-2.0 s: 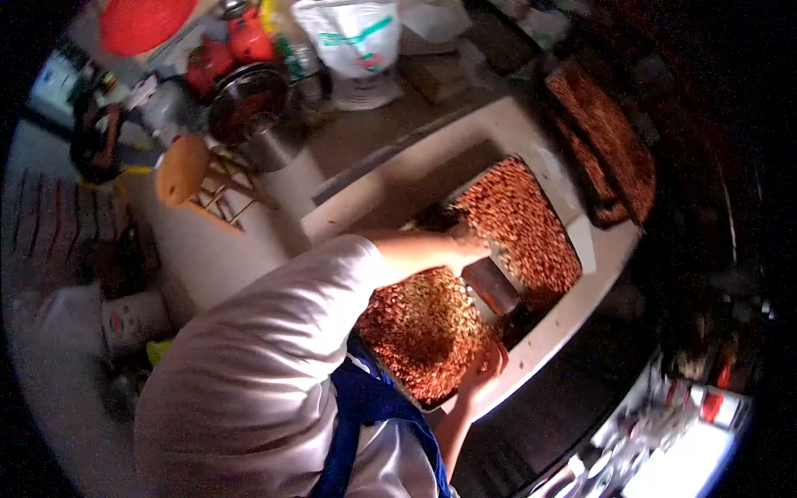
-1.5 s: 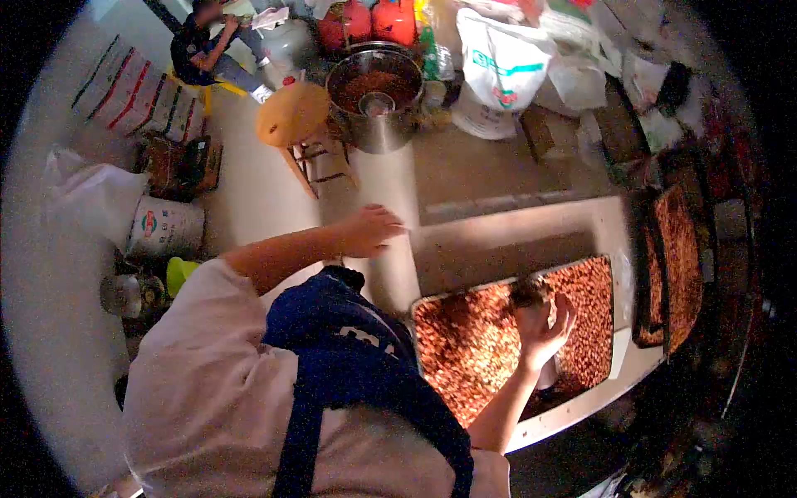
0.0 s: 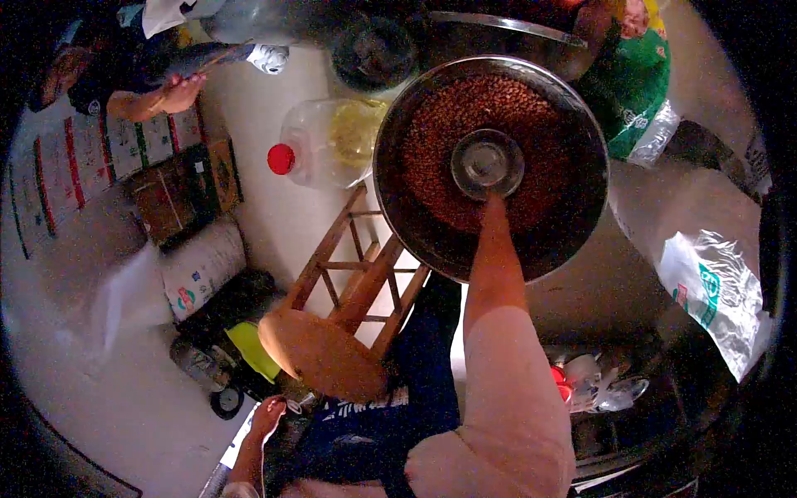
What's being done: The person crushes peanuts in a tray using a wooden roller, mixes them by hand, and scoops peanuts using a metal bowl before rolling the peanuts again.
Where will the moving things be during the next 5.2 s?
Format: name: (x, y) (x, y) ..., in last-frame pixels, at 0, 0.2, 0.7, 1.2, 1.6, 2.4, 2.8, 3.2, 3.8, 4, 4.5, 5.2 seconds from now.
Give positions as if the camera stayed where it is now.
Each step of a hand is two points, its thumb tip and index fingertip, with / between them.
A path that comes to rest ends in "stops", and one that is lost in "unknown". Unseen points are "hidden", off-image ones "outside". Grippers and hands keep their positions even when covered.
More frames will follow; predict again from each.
small metal bowl: (487, 164) (492, 158) (487, 327) outside outside outside outside outside outside outside outside outside
left hand: (284, 407)/(283, 400) (279, 392)/(278, 384) (273, 369)/(273, 356) (304, 415)/(307, 397) outside outside outside outside outside outside outside outside
right hand: (482, 184)/(486, 190) (494, 181)/(496, 188) (480, 352)/(474, 351) outside outside outside outside outside outside outside outside outside

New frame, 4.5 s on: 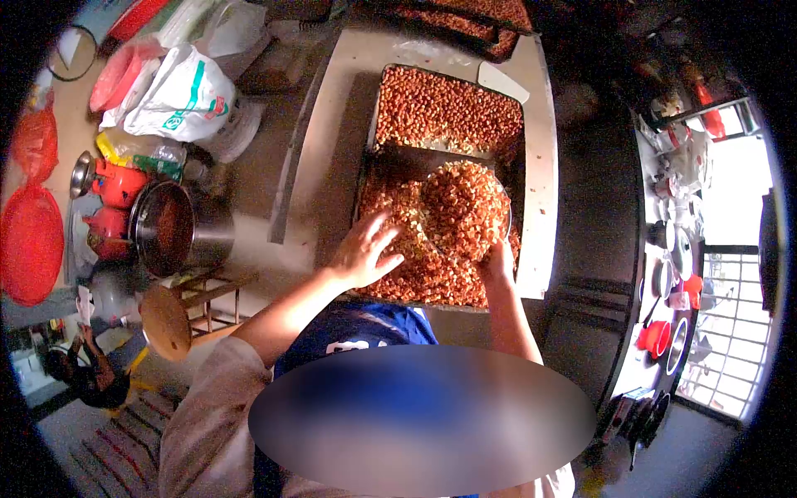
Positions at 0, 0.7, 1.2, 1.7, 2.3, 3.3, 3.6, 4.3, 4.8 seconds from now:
small metal bowl: (466, 210) (473, 65) outside outside (511, 187) (519, 245) (513, 237) (464, 234) (472, 222)
left hand: (399, 258)/(396, 228) (395, 237)/(395, 210) (392, 239)/(391, 224) (394, 233)/(392, 219) (421, 222)/(425, 186) (435, 259)/(441, 227) (417, 234)/(401, 208) (478, 229)/(472, 210) (407, 221)/(413, 210)
right hand: (487, 228)/(481, 216) (505, 72)/(491, 73) outside outside (536, 214)/(540, 187) (513, 280)/(528, 254) (498, 276)/(531, 251) (469, 260)/(482, 244) (488, 246)/(482, 235)

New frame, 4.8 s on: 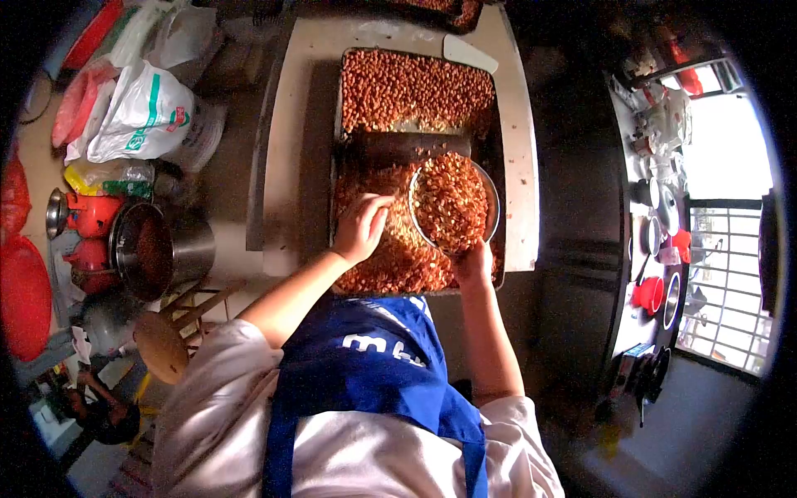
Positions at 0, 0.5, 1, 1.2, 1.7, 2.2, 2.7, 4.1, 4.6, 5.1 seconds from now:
dark wooden roller: (412, 148) (412, 148) (412, 148) (412, 148) (412, 148) (412, 148) (412, 148) (412, 148) (414, 147) (417, 201)
small metal bowl: (453, 203) (462, 30) outside outside outside (270, 204) (509, 183) (165, 250) (165, 250) hidden
left hand: (386, 212)/(390, 200) (364, 218)/(361, 213) (363, 234)/(359, 229) (363, 231)/(360, 226) (362, 221)/(359, 218) (363, 220)/(358, 216) (369, 219)/(366, 214) (229, 210)/(224, 197) (384, 169)/(399, 128) (379, 225)/(399, 180)
right hand: (473, 226)/(464, 215) (492, 43)/(477, 39) outside outside (319, 17)/outside (353, 146)/(326, 95) (531, 212)/(533, 195) (405, 255)/(409, 241) (440, 166)/(427, 124) (447, 201)/(441, 169)

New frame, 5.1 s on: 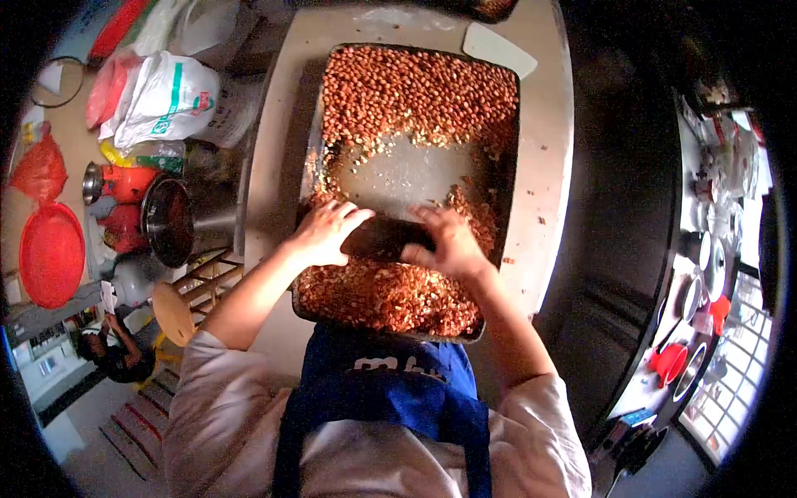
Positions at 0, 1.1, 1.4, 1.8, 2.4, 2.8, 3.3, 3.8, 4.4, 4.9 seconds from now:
dark wooden roller: (384, 239) (380, 236) (380, 227) (380, 227) (380, 227) (380, 227) (371, 228) (369, 216) (369, 205) (413, 222)
left hand: (342, 258)/(369, 211) (355, 235)/(368, 188) (383, 110)/(368, 69) (394, 138)/(394, 96) (390, 116)/(370, 77) (402, 168)/(390, 122) (368, 255)/(358, 206) (364, 231)/(349, 176) (367, 226)/(356, 169) (406, 254)/(400, 202)
right hand: (407, 252)/(414, 207) (482, 198)/(489, 181) (455, 103)/(480, 74) (427, 120)/(452, 92) (463, 85)/(484, 75) (469, 116)/(484, 103) (396, 231)/(419, 200) (387, 220)/(406, 199) (371, 214)/(400, 178) (439, 238)/(461, 207)

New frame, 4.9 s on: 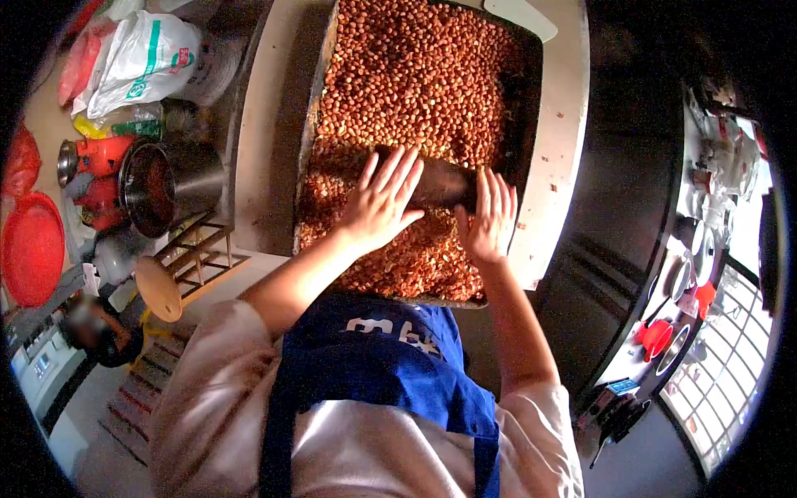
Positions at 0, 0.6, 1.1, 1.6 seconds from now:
dark wooden roller: (430, 182) (441, 178) (452, 155) (378, 145)
left hand: (423, 216)/(421, 160) (432, 221)/(430, 162) (446, 181)/(443, 119) (368, 172)/(356, 114)
right hand: (459, 201)/(484, 169) (464, 189)/(483, 166) (454, 167)/(489, 134) (391, 167)/(415, 122)

